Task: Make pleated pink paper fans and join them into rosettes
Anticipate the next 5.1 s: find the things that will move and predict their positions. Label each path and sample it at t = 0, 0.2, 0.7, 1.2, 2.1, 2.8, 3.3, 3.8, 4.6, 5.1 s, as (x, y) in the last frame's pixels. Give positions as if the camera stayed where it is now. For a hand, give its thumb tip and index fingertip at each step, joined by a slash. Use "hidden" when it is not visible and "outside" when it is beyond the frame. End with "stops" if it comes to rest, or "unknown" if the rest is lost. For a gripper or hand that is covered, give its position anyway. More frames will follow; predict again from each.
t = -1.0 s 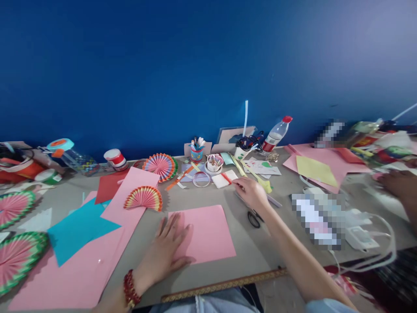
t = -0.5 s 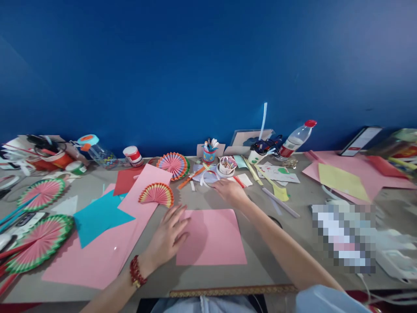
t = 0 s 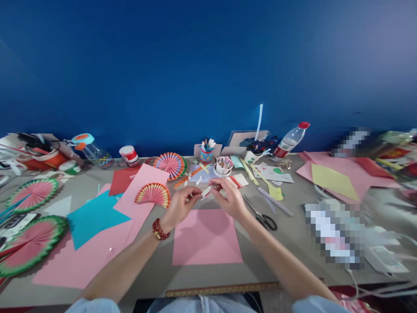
white double-sided tape roll: (207, 191) (204, 187) (206, 191) (205, 192) (207, 196) (238, 210) (239, 206) stops
left hand: (202, 194)/(203, 195) (200, 193)/(201, 196) (196, 196)/(198, 192) (196, 197)/(197, 192) (191, 195)/(190, 199) (178, 211)/(177, 213) (176, 214)/(177, 216) stops
right hand: (213, 190)/(209, 181) (205, 204)/(207, 192) (209, 206)/(202, 203) (208, 207)/(201, 205) (209, 207)/(211, 209) (238, 211)/(239, 212) (236, 212)/(233, 213) (232, 212)/(231, 214) (229, 208)/(230, 212) (229, 209)/(231, 214)

